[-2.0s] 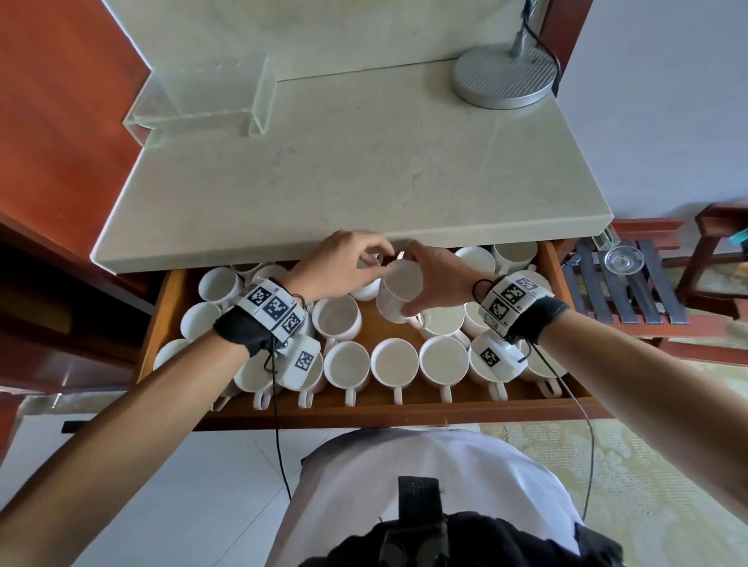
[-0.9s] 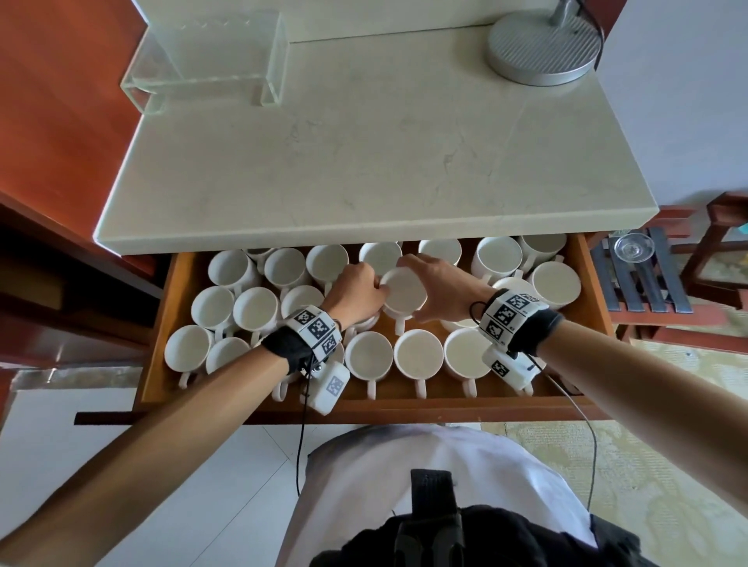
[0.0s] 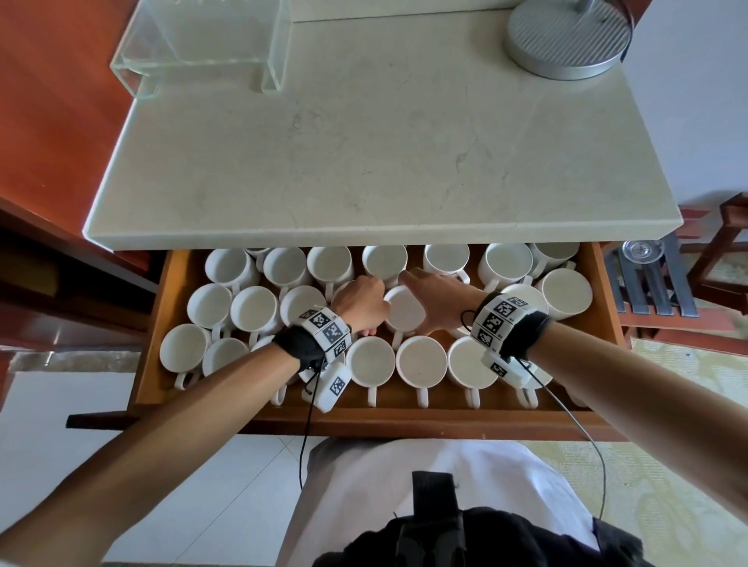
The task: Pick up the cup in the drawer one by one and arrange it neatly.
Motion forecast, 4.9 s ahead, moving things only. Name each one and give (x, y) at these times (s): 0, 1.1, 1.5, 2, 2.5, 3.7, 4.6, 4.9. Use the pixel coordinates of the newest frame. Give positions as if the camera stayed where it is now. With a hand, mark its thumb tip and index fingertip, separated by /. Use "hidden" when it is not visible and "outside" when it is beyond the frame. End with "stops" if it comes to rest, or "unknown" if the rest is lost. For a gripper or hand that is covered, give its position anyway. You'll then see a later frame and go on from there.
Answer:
white ceramic mug: (403, 311) (428, 311) (438, 311) stops
white ceramic mug: (458, 329) (474, 315) (475, 316) (471, 300) (459, 304) (476, 317) stops
white ceramic mug: (522, 299) (522, 299) (522, 299) (522, 299) (522, 299) (541, 315) (556, 312) (549, 296)
left hand: (380, 302)/(374, 321) (453, 300)/(453, 306) (452, 302)/(461, 301) (447, 281)/(441, 283) (436, 279)/(431, 284) (509, 303)/(499, 315) (507, 286)/(512, 288) (516, 278)/(497, 281)
right hand: (414, 338)/(406, 288) (496, 298)/(476, 282) (498, 296)/(487, 295) (493, 285)/(484, 280) (480, 289)/(475, 281) (548, 294)/(528, 280) (537, 279)/(524, 264) (546, 282)/(550, 274)

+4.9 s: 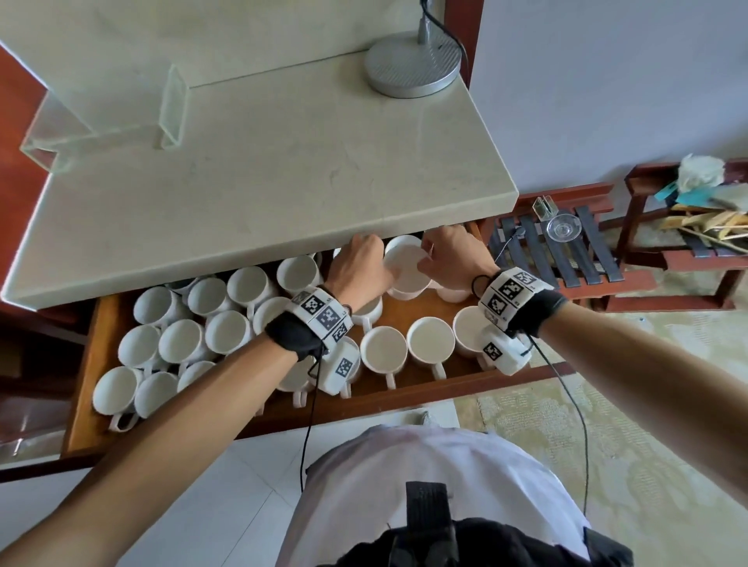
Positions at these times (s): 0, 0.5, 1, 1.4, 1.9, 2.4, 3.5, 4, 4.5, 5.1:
white ceramic mug: (367, 310) (367, 310) (367, 310) (367, 310) (366, 288) (365, 296) (356, 289) stops
white ceramic mug: (406, 271) (397, 286) (401, 288) (402, 292) (399, 291) (401, 293) (412, 296) (407, 299) stops
left hand: (394, 265)/(375, 270) (371, 273)/(366, 286) (388, 269)/(382, 288) (390, 274)/(389, 287) (374, 309)/(361, 313) (362, 319)/(353, 323) (409, 298)/(405, 307) (432, 285)/(424, 291) (448, 271)/(425, 293) (453, 250)/(438, 255)
right hand: (423, 264)/(426, 257) (418, 276)/(422, 291) (418, 278)/(429, 290) (416, 286)/(425, 294) (421, 282)/(420, 277) (425, 278)/(420, 274) (459, 267)/(442, 261) (457, 261)/(450, 264) (481, 262)/(460, 261) (471, 268)/(462, 251)

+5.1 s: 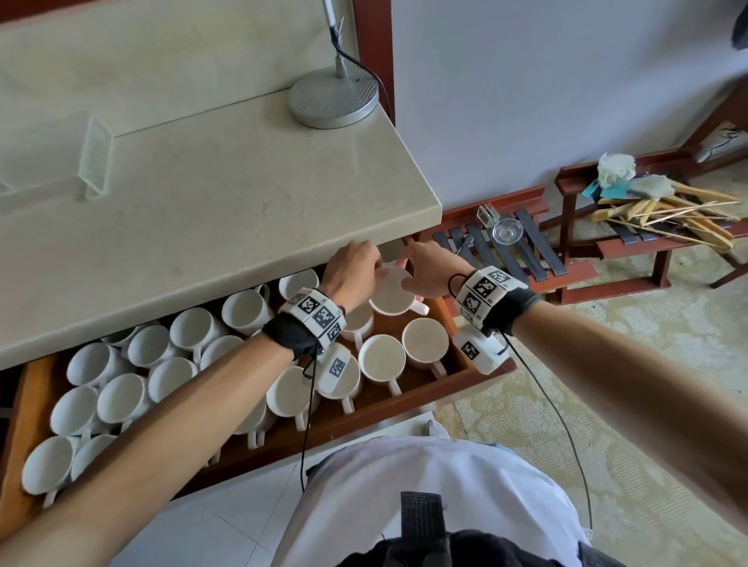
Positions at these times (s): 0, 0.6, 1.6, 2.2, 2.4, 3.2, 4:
left hand: (389, 266)/(376, 273) (369, 280)/(373, 290) (376, 293)/(371, 303) (374, 292)/(369, 295) (373, 291)/(368, 296) (347, 286)/(356, 300) (367, 277)/(371, 277)
right hand: (408, 282)/(399, 266) (415, 269)/(410, 262) (409, 274)/(405, 272) (407, 274)/(401, 274) (407, 275)/(399, 275) (379, 272)/(379, 275) (394, 275)/(390, 277)

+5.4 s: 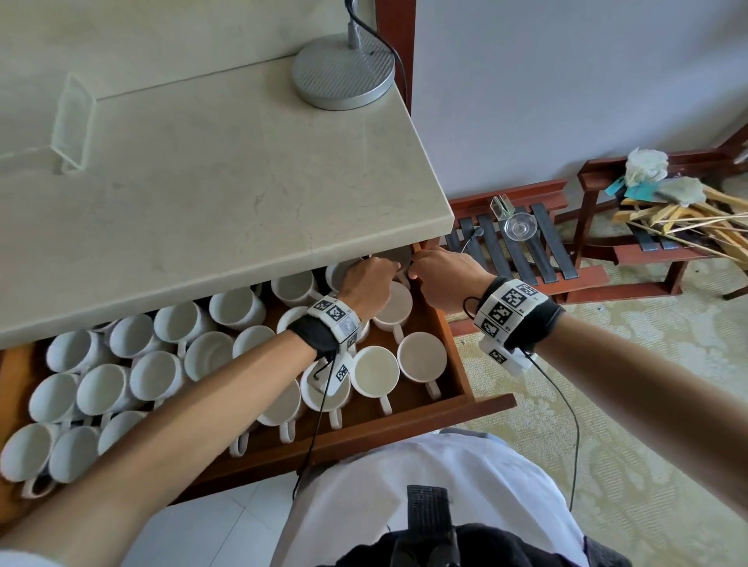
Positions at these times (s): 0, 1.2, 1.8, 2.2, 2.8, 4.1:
left hand: (381, 273)/(394, 273) (320, 298)/(332, 294) (325, 301)/(353, 285) (330, 303)/(360, 284) (333, 290)/(351, 284) (278, 306)/(290, 294)
right hand: (430, 280)/(408, 277) (363, 303)/(351, 296) (381, 294)/(355, 281) (385, 298)/(362, 285) (386, 289)/(358, 284) (322, 308)/(308, 301)

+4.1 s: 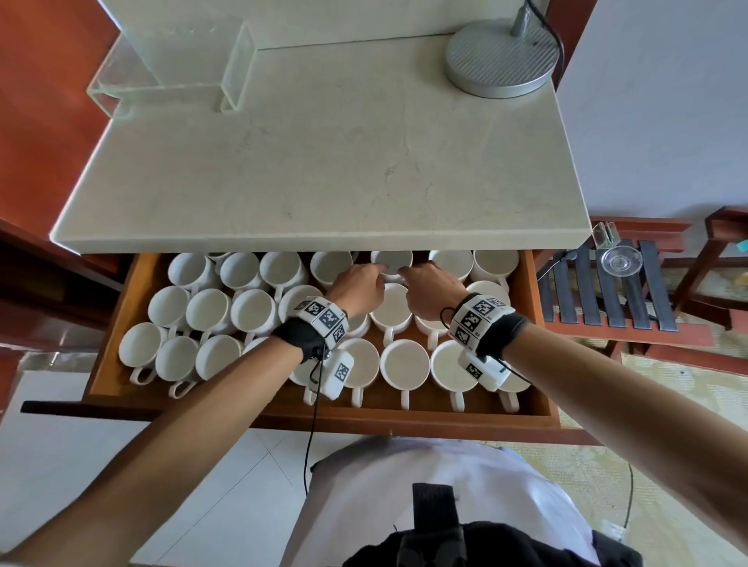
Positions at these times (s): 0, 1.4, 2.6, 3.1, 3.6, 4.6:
white ceramic mug: (392, 262) (402, 262) (406, 263) (407, 263) (407, 264) (401, 263)
left hand: (377, 278)/(388, 269) (387, 281)/(397, 272) (389, 281)/(399, 279) (387, 276)/(400, 278) (383, 288)/(393, 270) (335, 280)/(330, 282)
right hand: (419, 290)/(404, 280) (448, 288)/(411, 271) (442, 286)/(414, 285) (444, 285)/(402, 282) (446, 289)/(403, 272) (372, 303)/(360, 274)

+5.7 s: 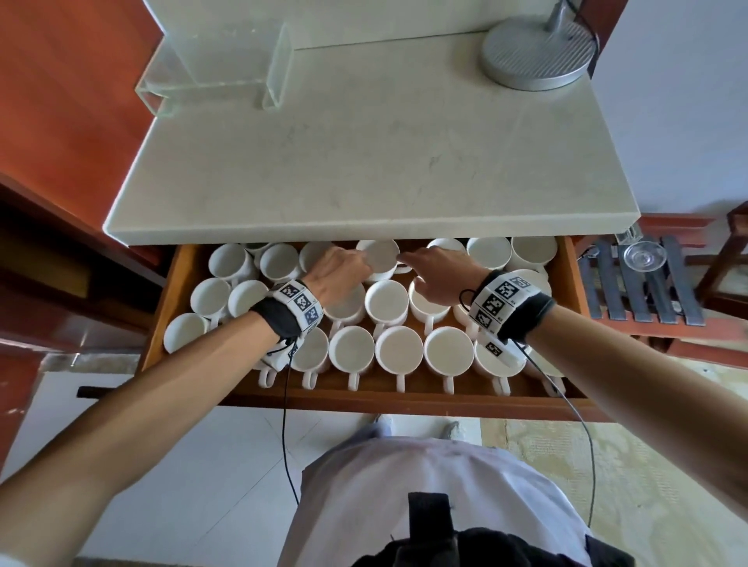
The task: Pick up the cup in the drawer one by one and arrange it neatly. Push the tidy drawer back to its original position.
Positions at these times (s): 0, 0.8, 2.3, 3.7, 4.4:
left hand: (343, 275)/(351, 281) (349, 272)/(360, 274) (347, 266)/(361, 257) (339, 288)/(350, 288) (319, 392)/(305, 387)
right hand: (420, 277)/(400, 259) (415, 278)/(401, 273) (398, 275)/(377, 266) (386, 296)/(374, 281) (358, 407)/(361, 361)

